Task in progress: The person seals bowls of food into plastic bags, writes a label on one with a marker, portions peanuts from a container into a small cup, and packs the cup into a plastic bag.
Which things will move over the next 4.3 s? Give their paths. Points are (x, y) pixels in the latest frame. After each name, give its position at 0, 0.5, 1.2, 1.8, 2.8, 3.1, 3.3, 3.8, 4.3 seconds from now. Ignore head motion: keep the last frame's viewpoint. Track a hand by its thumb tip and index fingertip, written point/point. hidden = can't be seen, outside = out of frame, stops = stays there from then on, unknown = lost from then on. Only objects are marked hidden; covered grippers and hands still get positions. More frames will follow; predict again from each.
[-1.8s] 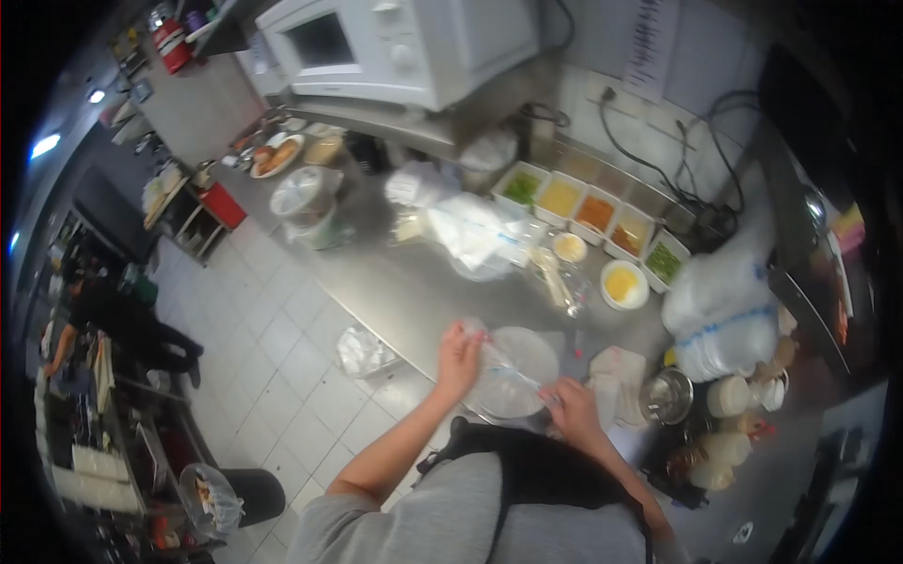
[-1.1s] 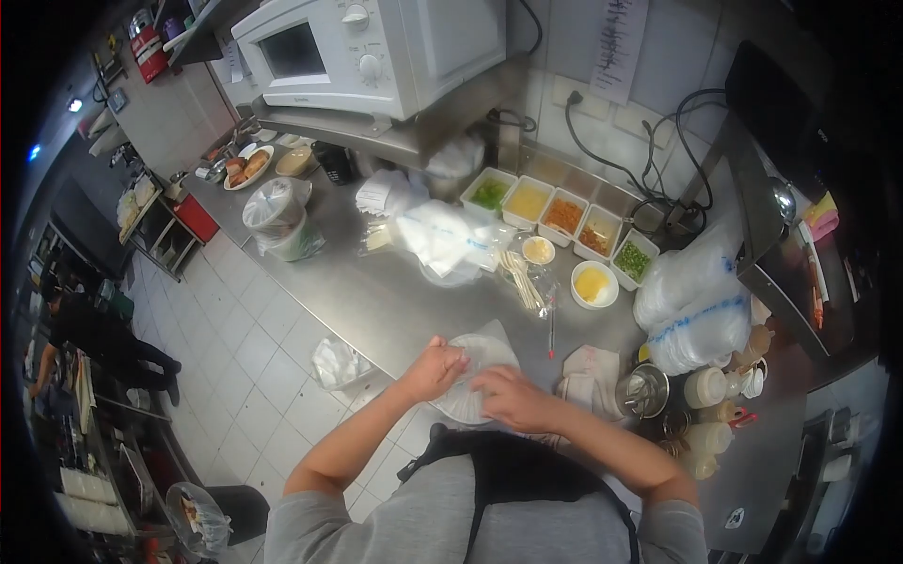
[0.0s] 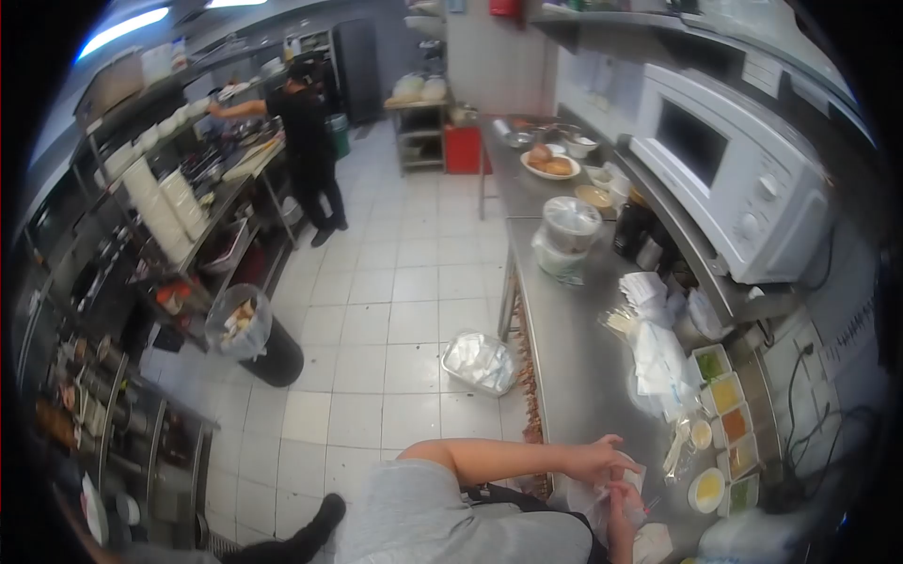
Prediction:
lidded bowl wrapped in a clear plastic bag: (595, 493) (599, 491) (660, 529) (645, 513) (637, 503) (630, 503) (632, 505) (639, 516) (620, 485)
red-handled scissors: outside outside outside hidden (643, 546) (627, 517) (626, 513) hidden outside
scrap of clear plastic: hidden hidden hidden hidden hidden hidden (662, 491) (639, 491) hidden
left hand: (605, 493)/(639, 470) (626, 480)/(625, 478) (616, 425)/(621, 418) (584, 494)/(623, 469) (630, 479)/(643, 479) (634, 483)/(645, 486) (644, 493)/(656, 495) (634, 503)/(639, 503) (603, 520)/(614, 514)
right hand: (613, 489)/(611, 485) (621, 485)/(626, 482) outside unknown

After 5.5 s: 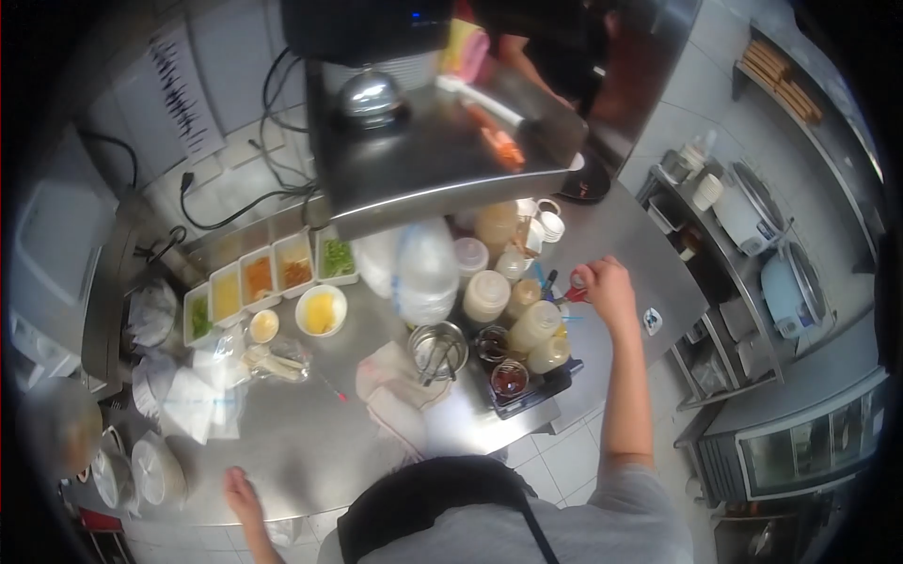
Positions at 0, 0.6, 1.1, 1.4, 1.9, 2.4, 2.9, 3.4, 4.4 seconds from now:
red-handled scissors: (573, 295) (532, 272) (542, 277) stops
scrap of clear plastic: hidden (388, 504) (437, 501) (458, 498) (485, 494) (458, 447) hidden hidden hidden
left hand: (236, 471)/(245, 479) (379, 493)/(387, 495) (399, 520)/(405, 522) (441, 506)/(439, 503) (484, 487)/(482, 488) (470, 440)/(467, 435) (482, 450)/(475, 445) (488, 453)/(479, 448) (520, 473)/(509, 467)
right hand: (582, 268)/(586, 273) (531, 273)/(533, 275) (576, 307)/(565, 302) (729, 442)/(718, 457) (758, 553)/(758, 560) (787, 516)/(786, 521) (792, 451)/(787, 461) (785, 481)/(778, 490) (778, 495)/(771, 501)

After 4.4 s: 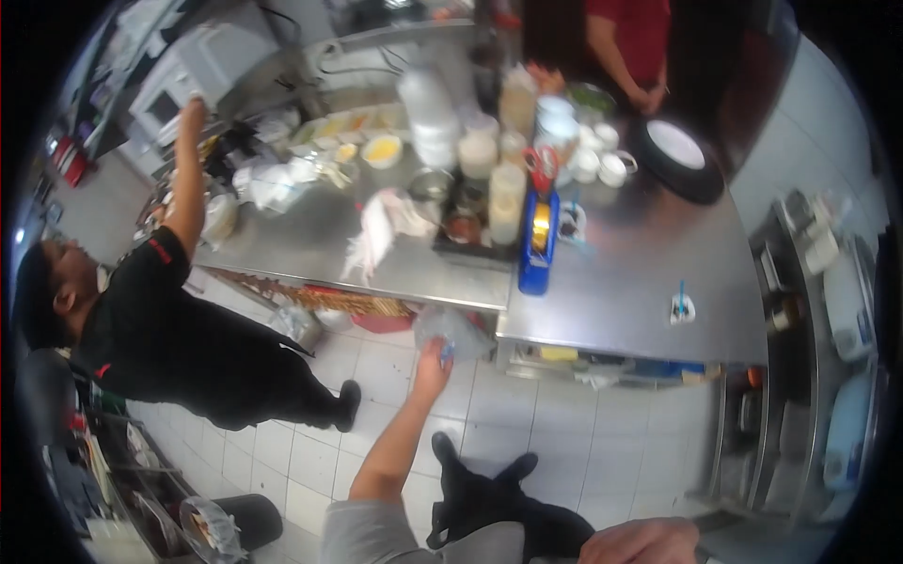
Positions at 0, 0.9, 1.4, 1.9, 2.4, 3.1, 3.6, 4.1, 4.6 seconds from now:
left hand: (451, 361)/(445, 345) (347, 486)/(348, 477) unknown
right hand: outside (218, 550)/(221, 545) unknown

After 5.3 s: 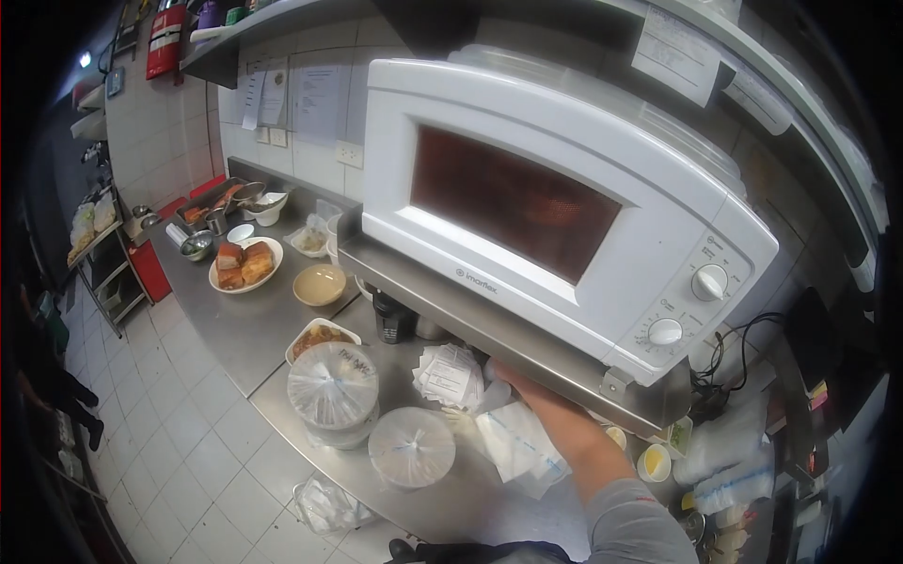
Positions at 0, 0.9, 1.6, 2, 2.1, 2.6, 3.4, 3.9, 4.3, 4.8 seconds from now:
clear tub of peanuts: outside outside outside outside outside outside (440, 455) (548, 547) (543, 545) (537, 540)
clear round tub lid: hidden hidden hidden hidden hidden outside (412, 406) (531, 537) stops
small clear cup with hinged lid: hidden hidden hidden hidden hidden hidden (592, 517) (625, 526) stops

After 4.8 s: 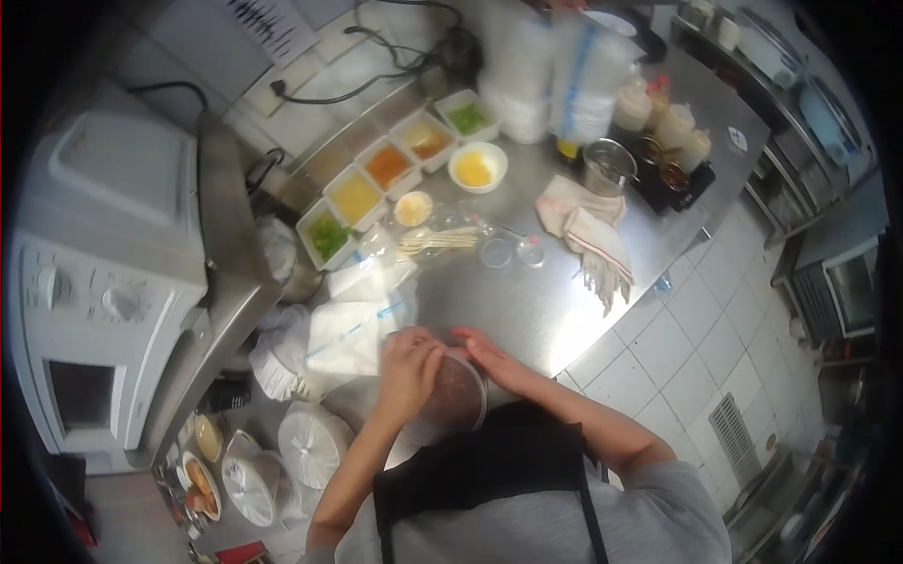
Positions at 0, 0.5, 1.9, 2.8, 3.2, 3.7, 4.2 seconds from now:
clear tub of peanuts: (446, 395) (448, 398) (484, 353) stops
clear round tub lid: (443, 393) (444, 394) (413, 393) stops
small clear cup with hinged lid: (529, 252) (529, 252) (529, 252) (531, 250) (438, 304) (454, 361) (453, 361)
left hand: (442, 355)/(439, 349) (483, 379)/(474, 375) (398, 404)/(388, 412) (527, 264)/(532, 226) (436, 332)/(417, 261) (453, 386)/(414, 314) (445, 386)/(411, 320)
right hand: (469, 343)/(452, 333) (475, 336)/(452, 338) (495, 363)/(483, 331) (490, 353)/(485, 344) (479, 328)/(466, 341) (442, 346)/(441, 351) (474, 315)/(471, 322)

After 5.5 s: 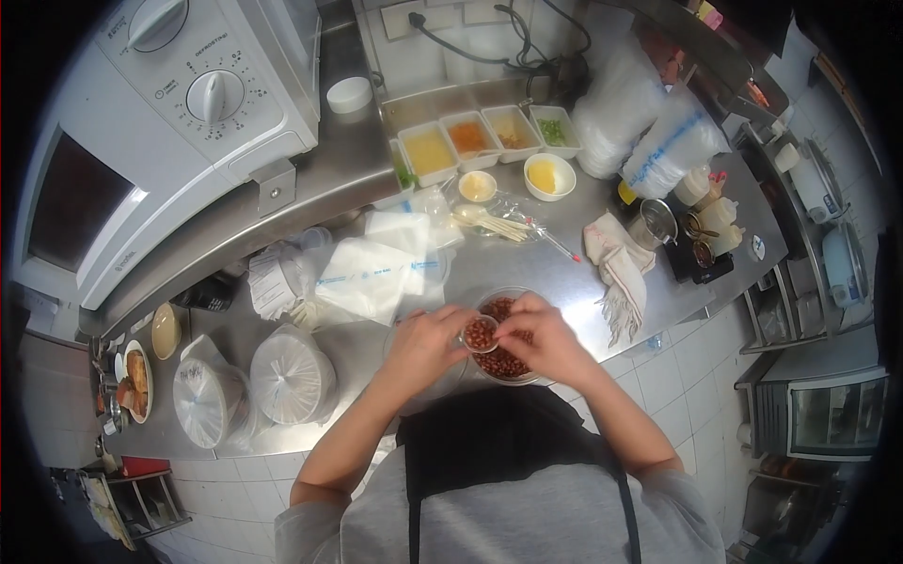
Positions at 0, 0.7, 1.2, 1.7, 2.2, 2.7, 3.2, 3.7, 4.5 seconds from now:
small clear cup with hinged lid: (480, 334) (474, 330) (494, 337) (491, 344) (498, 331) (490, 337) (493, 346) (531, 330) (585, 310)
left hand: (466, 351)/(473, 318) (461, 348)/(465, 314) (483, 353)/(488, 323) (488, 369)/(495, 323) (442, 309)/(462, 294) (485, 337)/(481, 310) (490, 344)/(494, 320) (466, 352)/(464, 333) (377, 359)/(374, 363)
right hand: (512, 340)/(505, 330) (526, 345)/(521, 336) (509, 322)/(502, 311) (514, 322)/(479, 327) (518, 315)/(491, 312) (508, 323)/(486, 318) (496, 346)/(487, 324) (549, 322)/(541, 304) (396, 337)/(399, 335)

